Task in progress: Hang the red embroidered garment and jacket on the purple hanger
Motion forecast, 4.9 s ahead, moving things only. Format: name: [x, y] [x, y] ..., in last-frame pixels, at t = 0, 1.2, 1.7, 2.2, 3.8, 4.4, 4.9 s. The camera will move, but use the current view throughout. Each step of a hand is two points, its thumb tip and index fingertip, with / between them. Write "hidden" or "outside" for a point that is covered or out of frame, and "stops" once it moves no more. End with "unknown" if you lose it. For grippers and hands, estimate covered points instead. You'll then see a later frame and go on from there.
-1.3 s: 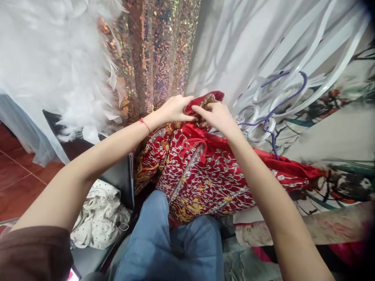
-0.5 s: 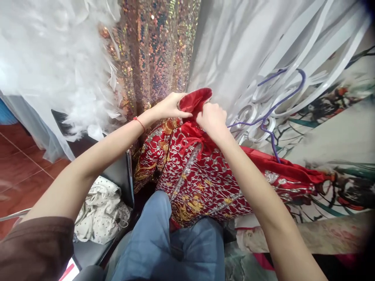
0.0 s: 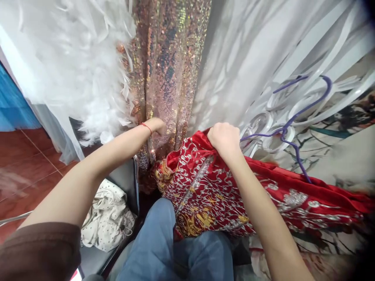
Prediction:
red jacket with gold and silver embroidery: [175, 161] [173, 144] [175, 131] [163, 149] [173, 161] [177, 169] [183, 165]
right hand: [214, 129]/[213, 132] [235, 118]/[236, 119] [232, 123]/[233, 125] [223, 124]/[225, 125] [235, 132]/[229, 133] [245, 144]/[239, 136] [284, 166]/[262, 158]

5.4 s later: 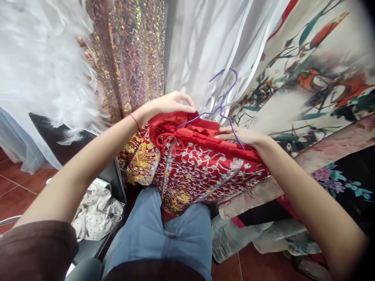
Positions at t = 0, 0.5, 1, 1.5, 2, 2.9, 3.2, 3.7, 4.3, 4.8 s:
red jacket with gold and silver embroidery: [154, 142] [185, 115] [177, 127] [178, 119] [202, 133] [191, 160] [191, 150] [191, 150] [191, 150] [190, 147]
left hand: [192, 111]/[191, 111] [154, 93]/[142, 88] [152, 122]/[144, 115] [138, 105]/[133, 103] [155, 132]/[154, 130] [183, 154]/[180, 149] [177, 160]/[168, 151] [155, 180]/[152, 182] [171, 179]/[168, 179] [174, 185]/[174, 183]
right hand: [215, 138]/[216, 139] [253, 109]/[252, 116] [238, 134]/[235, 143] [257, 136]/[247, 141] [266, 161]/[282, 164] [196, 169]/[199, 160] [197, 177]/[204, 168] [190, 192]/[190, 190] [187, 174]/[185, 175] [179, 179]/[178, 177]

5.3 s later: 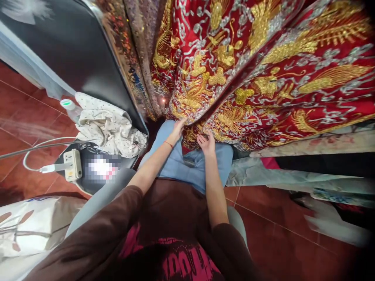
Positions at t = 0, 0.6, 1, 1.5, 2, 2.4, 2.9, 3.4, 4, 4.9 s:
red jacket with gold and silver embroidery: [234, 78] [246, 70] [248, 69] [252, 72] [257, 70] [257, 65] [258, 69] [260, 74] [262, 69] [261, 71]
left hand: [188, 118]/[188, 119] [198, 133]/[196, 130] [200, 134]/[195, 142] [210, 135]/[204, 146] [213, 131]/[209, 127] [209, 137]/[209, 134] [212, 137]/[215, 139] [214, 152]/[211, 144] [217, 141]/[215, 136] [219, 146]/[213, 135]
right hand: [207, 131]/[205, 132] [202, 137]/[203, 134] [209, 145]/[210, 144] [211, 147]/[217, 140] [223, 146]/[231, 139] [223, 145]/[228, 138] [221, 148]/[228, 141] [230, 142]/[229, 138] [229, 146]/[233, 140] [230, 140]/[232, 136]

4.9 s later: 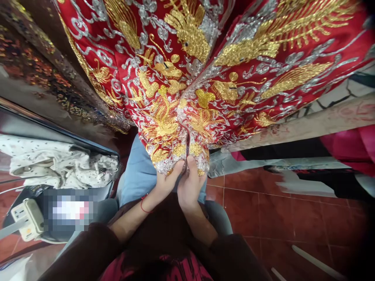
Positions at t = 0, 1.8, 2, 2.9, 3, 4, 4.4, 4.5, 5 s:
red jacket with gold and silver embroidery: [199, 82] [197, 77] [196, 75] [202, 63] [206, 54] [199, 63] [201, 61] [203, 50] [198, 65]
left hand: [182, 161]/[176, 149] [177, 141]/[174, 139] [176, 144]/[173, 140] unknown
right hand: [188, 156]/[193, 147] [177, 132]/[175, 138] [177, 125]/[174, 129] [175, 106]/[169, 113] [182, 88]/[176, 96] [215, 18]/[207, 64] [341, 18]/[357, 4] outside [239, 55]/[287, 3]

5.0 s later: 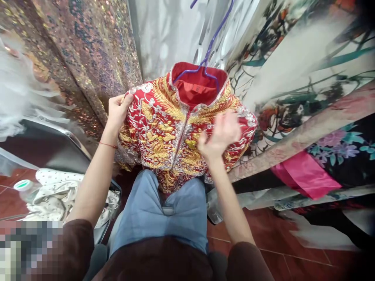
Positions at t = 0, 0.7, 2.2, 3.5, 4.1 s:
left hand: [130, 92]/[124, 108] [129, 104]/[130, 106] [176, 74]/[167, 72] [152, 86]/[136, 95] [133, 90]/[123, 99]
right hand: [201, 128]/[215, 113] [172, 152]/[167, 143] [220, 93]/[224, 99] [227, 87]/[221, 88] [243, 103]/[249, 116]

